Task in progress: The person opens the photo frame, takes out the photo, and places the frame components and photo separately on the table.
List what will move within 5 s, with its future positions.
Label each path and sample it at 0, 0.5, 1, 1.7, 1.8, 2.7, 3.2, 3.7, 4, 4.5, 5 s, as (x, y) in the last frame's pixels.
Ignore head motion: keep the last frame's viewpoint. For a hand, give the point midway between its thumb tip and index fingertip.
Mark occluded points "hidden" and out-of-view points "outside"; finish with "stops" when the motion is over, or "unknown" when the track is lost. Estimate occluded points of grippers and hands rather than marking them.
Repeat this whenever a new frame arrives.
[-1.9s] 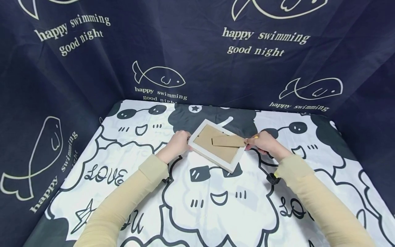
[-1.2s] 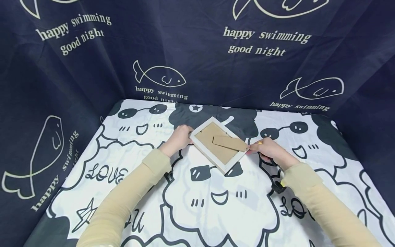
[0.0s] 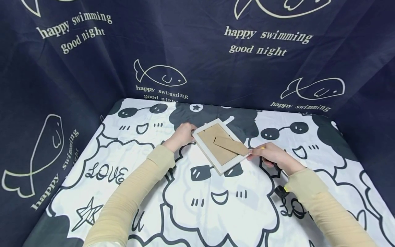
black and yellow screwdriver: (269, 154) (275, 158) (277, 143) (253, 132) (247, 132) (229, 131) (224, 131) (220, 127) (220, 123) (218, 115) (214, 106)
right hand: (254, 156) (257, 148) (267, 123) (279, 127) (273, 131) (249, 131) (242, 131) (235, 123) (235, 114) (232, 100) (224, 87)

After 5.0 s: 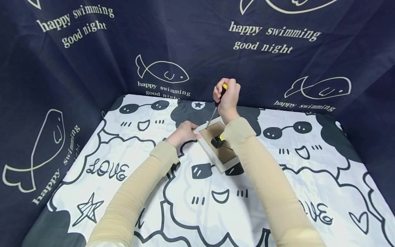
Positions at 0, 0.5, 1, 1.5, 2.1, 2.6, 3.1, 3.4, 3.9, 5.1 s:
black and yellow screwdriver: (217, 104) (211, 100) (210, 98) (217, 95) (224, 99) (226, 108) (229, 116) (237, 119) (267, 134) (257, 142)
right hand: (227, 85) (218, 75) (215, 71) (225, 69) (238, 76) (243, 89) (246, 105) (259, 111) (274, 132) (250, 143)

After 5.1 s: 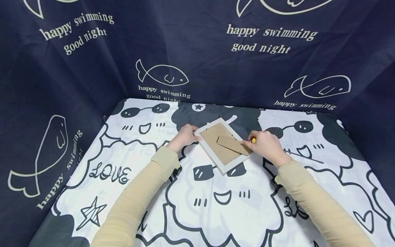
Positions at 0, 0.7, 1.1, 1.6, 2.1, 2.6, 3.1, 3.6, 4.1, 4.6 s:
black and yellow screwdriver: (257, 142) (256, 143) (257, 144) (256, 143) (256, 143) (254, 142) (254, 144) (253, 144) (248, 148) (248, 148)
left hand: (204, 134) (203, 134) (200, 134) (209, 154) (211, 156) (211, 155) (209, 152) (206, 148) stops
right hand: (250, 143) (248, 144) (248, 144) (247, 143) (247, 142) (247, 142) (248, 144) (247, 148) (243, 152) (241, 147)

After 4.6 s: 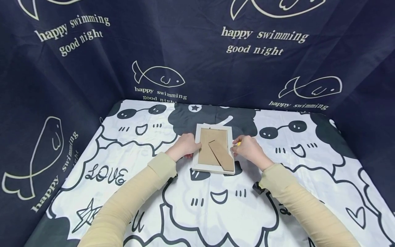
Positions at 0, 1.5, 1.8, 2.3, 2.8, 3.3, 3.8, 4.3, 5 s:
black and yellow screwdriver: (244, 148) (242, 145) (254, 138) (286, 132) (289, 130) (292, 133) (290, 134) (286, 136) (286, 136)
right hand: (237, 147) (237, 142) (247, 136) (274, 118) (281, 113) (286, 120) (287, 122) stops

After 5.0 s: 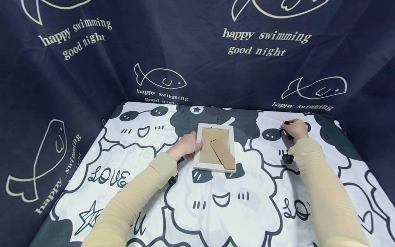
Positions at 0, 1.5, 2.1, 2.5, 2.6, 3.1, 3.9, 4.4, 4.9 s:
left hand: (203, 143) (224, 158) (231, 166) (230, 164) (230, 164) (229, 165) (228, 163) (227, 161) (227, 160)
right hand: (291, 124) (246, 124) (237, 126) (237, 128) (236, 128) (236, 128) (237, 126) (238, 123) (238, 121)

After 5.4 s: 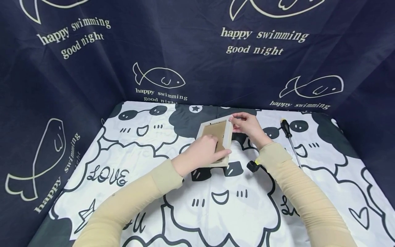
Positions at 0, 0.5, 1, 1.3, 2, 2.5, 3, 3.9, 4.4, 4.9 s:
wooden photo frame: (215, 140) (214, 138) (212, 140) (211, 142) (207, 141) (202, 139) (200, 138) (208, 128) (213, 126) (215, 131)
left hand: (227, 151) (231, 141) (229, 132) (225, 129) (219, 127) (214, 124) (210, 124) (210, 113) (210, 112) (210, 119)
right hand: (235, 117) (232, 114) (231, 113) (231, 112) (231, 119) (224, 127) (221, 131) (225, 133) (230, 133) (235, 136)

